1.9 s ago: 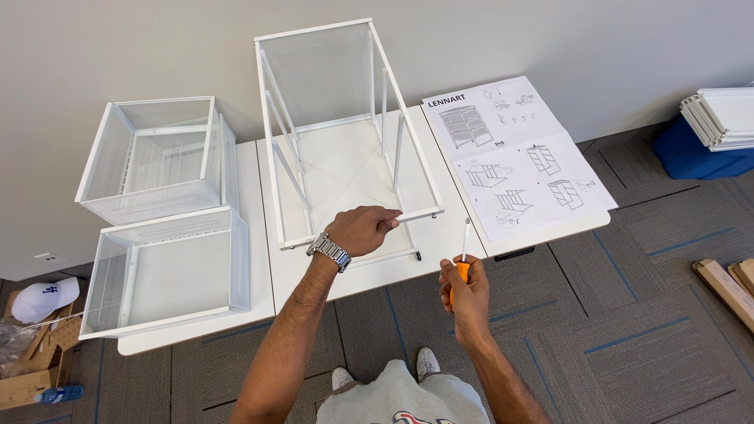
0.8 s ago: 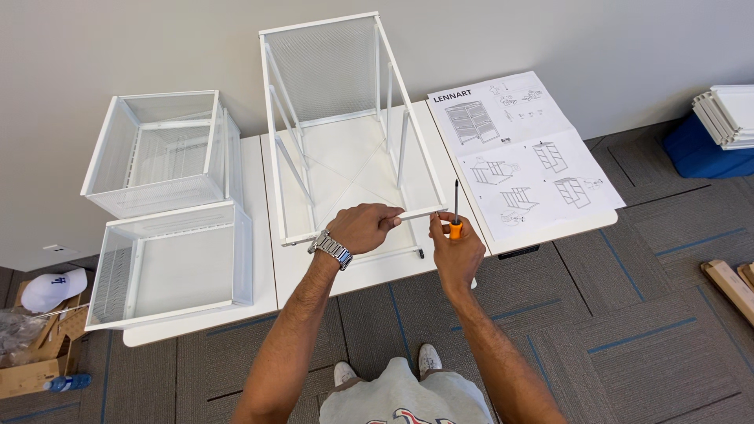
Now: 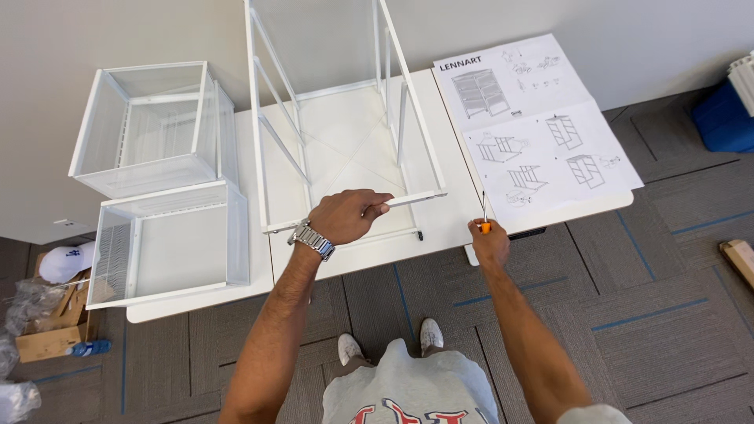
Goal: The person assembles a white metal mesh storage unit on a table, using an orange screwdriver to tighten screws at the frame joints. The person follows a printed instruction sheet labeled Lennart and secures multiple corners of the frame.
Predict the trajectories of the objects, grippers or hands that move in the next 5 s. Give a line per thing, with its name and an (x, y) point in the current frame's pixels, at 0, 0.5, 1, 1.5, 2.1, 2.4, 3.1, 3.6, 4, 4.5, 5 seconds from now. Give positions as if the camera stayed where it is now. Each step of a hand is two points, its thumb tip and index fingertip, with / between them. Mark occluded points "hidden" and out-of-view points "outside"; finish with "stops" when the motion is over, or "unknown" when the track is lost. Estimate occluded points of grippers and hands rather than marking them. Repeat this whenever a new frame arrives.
orange-handled screwdriver: (484, 224) (467, 197) (465, 199) (478, 201) (478, 242) (475, 248) (396, 286) (319, 307) (307, 306) (307, 303) (308, 283)
left hand: (383, 207)/(393, 200) (382, 208)/(390, 204) (381, 208)/(388, 202) (382, 209)/(388, 204) (383, 211)/(389, 189) (328, 209)/(333, 188) (278, 187)/(285, 179) (295, 182)/(300, 183) (289, 183)/(287, 190) stops
right hand: (470, 223)/(474, 222) (459, 202)/(462, 199) (456, 205)/(461, 200) (462, 204)/(467, 200) (471, 242)/(472, 237) (472, 246)/(468, 243) (402, 272)/(389, 273) (311, 289)/(306, 294) (304, 288)/(295, 296) (301, 287)/(293, 294) (297, 288)/(309, 273)

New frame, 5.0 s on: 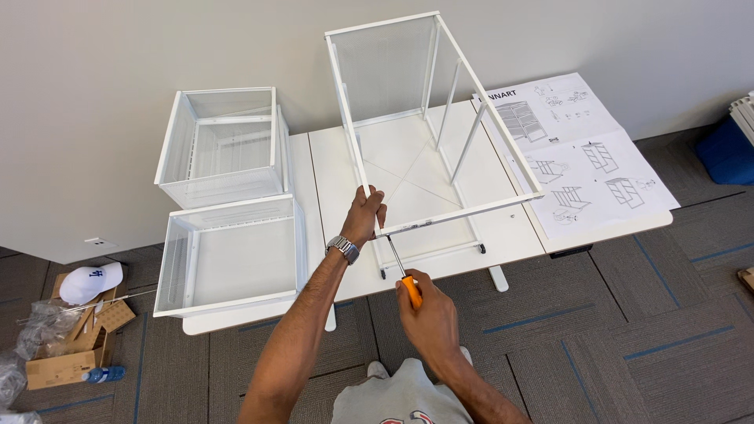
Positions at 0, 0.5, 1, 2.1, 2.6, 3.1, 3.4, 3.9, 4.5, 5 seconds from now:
orange-handled screwdriver: (408, 283) (402, 291) (392, 298) (400, 301) (400, 300) (396, 304) (394, 301) (401, 301) (400, 300) (394, 303)
right hand: (400, 286)/(406, 274) (404, 277)/(391, 283) (385, 283)/(376, 279) (391, 286)/(397, 286) (390, 284)/(395, 282) (391, 282)/(386, 284) (402, 279)/(383, 279) (394, 286)/(388, 273) (396, 281)/(394, 283) (387, 291)/(393, 279)

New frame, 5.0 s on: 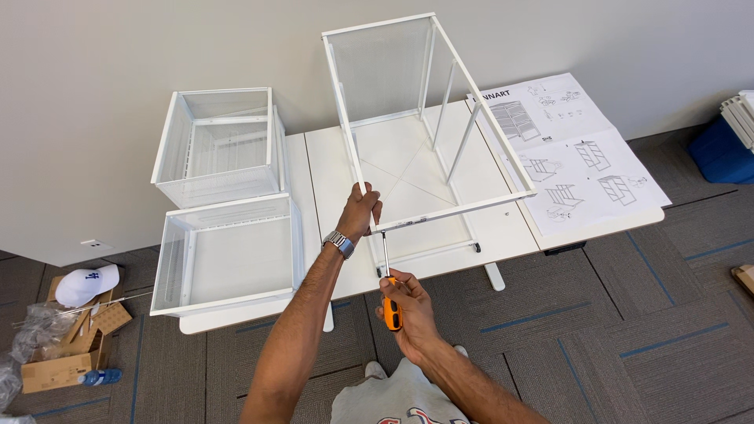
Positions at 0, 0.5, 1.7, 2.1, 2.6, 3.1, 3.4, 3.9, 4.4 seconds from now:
right hand: (384, 285)/(390, 273) (392, 276)/(381, 283) (396, 278)/(393, 280) (392, 279)/(392, 282) (395, 273)/(384, 278) (382, 277)/(388, 276) (398, 272)/(383, 275) (384, 276)/(377, 280) (397, 276)/(386, 279)

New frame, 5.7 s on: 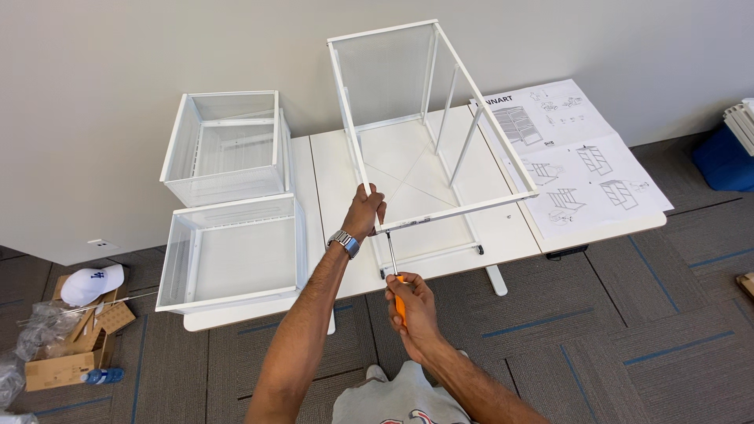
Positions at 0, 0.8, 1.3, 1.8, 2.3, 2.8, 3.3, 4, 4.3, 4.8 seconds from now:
orange-handled screwdriver: (398, 294) (399, 292) (397, 293) (397, 294) (400, 293) (403, 291) (400, 293) (402, 294) (409, 294) (490, 266)
small metal screw: (388, 234) (386, 234) (386, 234) (386, 234) (387, 235) (386, 235) (386, 235) (388, 237) (395, 238) (480, 219)
right hand: (391, 278)/(396, 282) (404, 274)/(382, 282) (401, 276)/(380, 279) (402, 278)/(382, 280) (406, 276)/(384, 279) (409, 274)/(395, 276) (393, 280)/(396, 281) (402, 277)/(400, 285) (408, 277)/(408, 287) (491, 252)/(486, 254)

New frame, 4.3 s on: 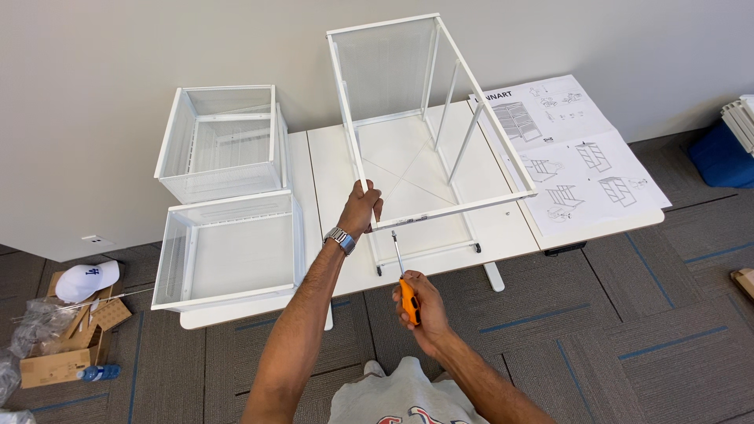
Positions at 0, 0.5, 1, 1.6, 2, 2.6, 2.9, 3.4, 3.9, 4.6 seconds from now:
orange-handled screwdriver: (408, 292) (489, 264) (534, 237) (525, 237) (529, 227) (532, 230) (518, 253) (443, 309) (402, 310) (401, 309)
small metal screw: (394, 236) (479, 216) (517, 203) (505, 210) (509, 200) stops
left hand: (377, 194)/(373, 194) (376, 194)/(373, 192) (367, 195)/(364, 193) (364, 195)/(362, 193) (365, 196)/(362, 194) (367, 193)/(365, 193) (361, 184)/(370, 191) (363, 252)/(360, 254) (385, 260)/(378, 265) (380, 263)/(376, 265)
right hand: (407, 276)/(407, 285) (491, 249)/(485, 252) (528, 227)/(533, 228) (523, 226)/(524, 231) (526, 216)/(526, 220) (528, 220)/(527, 225) (513, 241)/(506, 247) (440, 292)/(432, 302) (402, 304)/(396, 318) (401, 304)/(393, 316)

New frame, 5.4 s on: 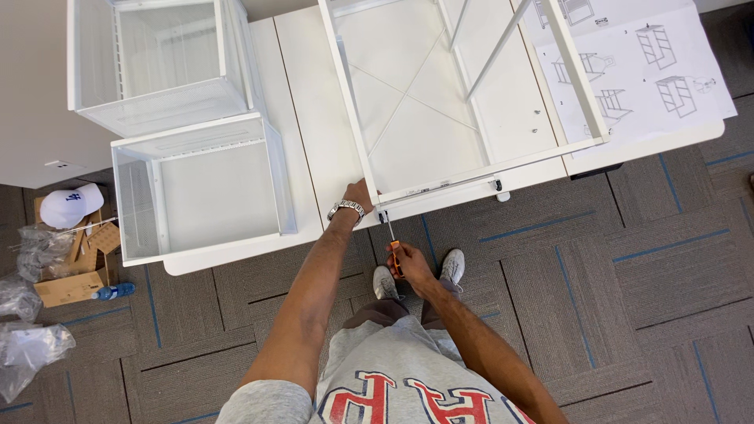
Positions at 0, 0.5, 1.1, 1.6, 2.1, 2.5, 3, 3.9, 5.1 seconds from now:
left hand: (383, 195)/(373, 193) (389, 195)/(376, 193) (389, 197)/(376, 195) (385, 204)/(376, 202) (383, 210)/(376, 203) (383, 207)/(379, 203) (381, 204)/(376, 201) (385, 208)/(376, 200) (384, 188)/(368, 195)
right hand: (396, 243)/(385, 249) (392, 245)/(392, 248) (396, 243)/(395, 243) (399, 245)/(405, 244) (397, 248)/(396, 253) (399, 245)/(392, 254) (388, 250)/(394, 250) (396, 244)/(403, 243) (386, 249)/(392, 249)

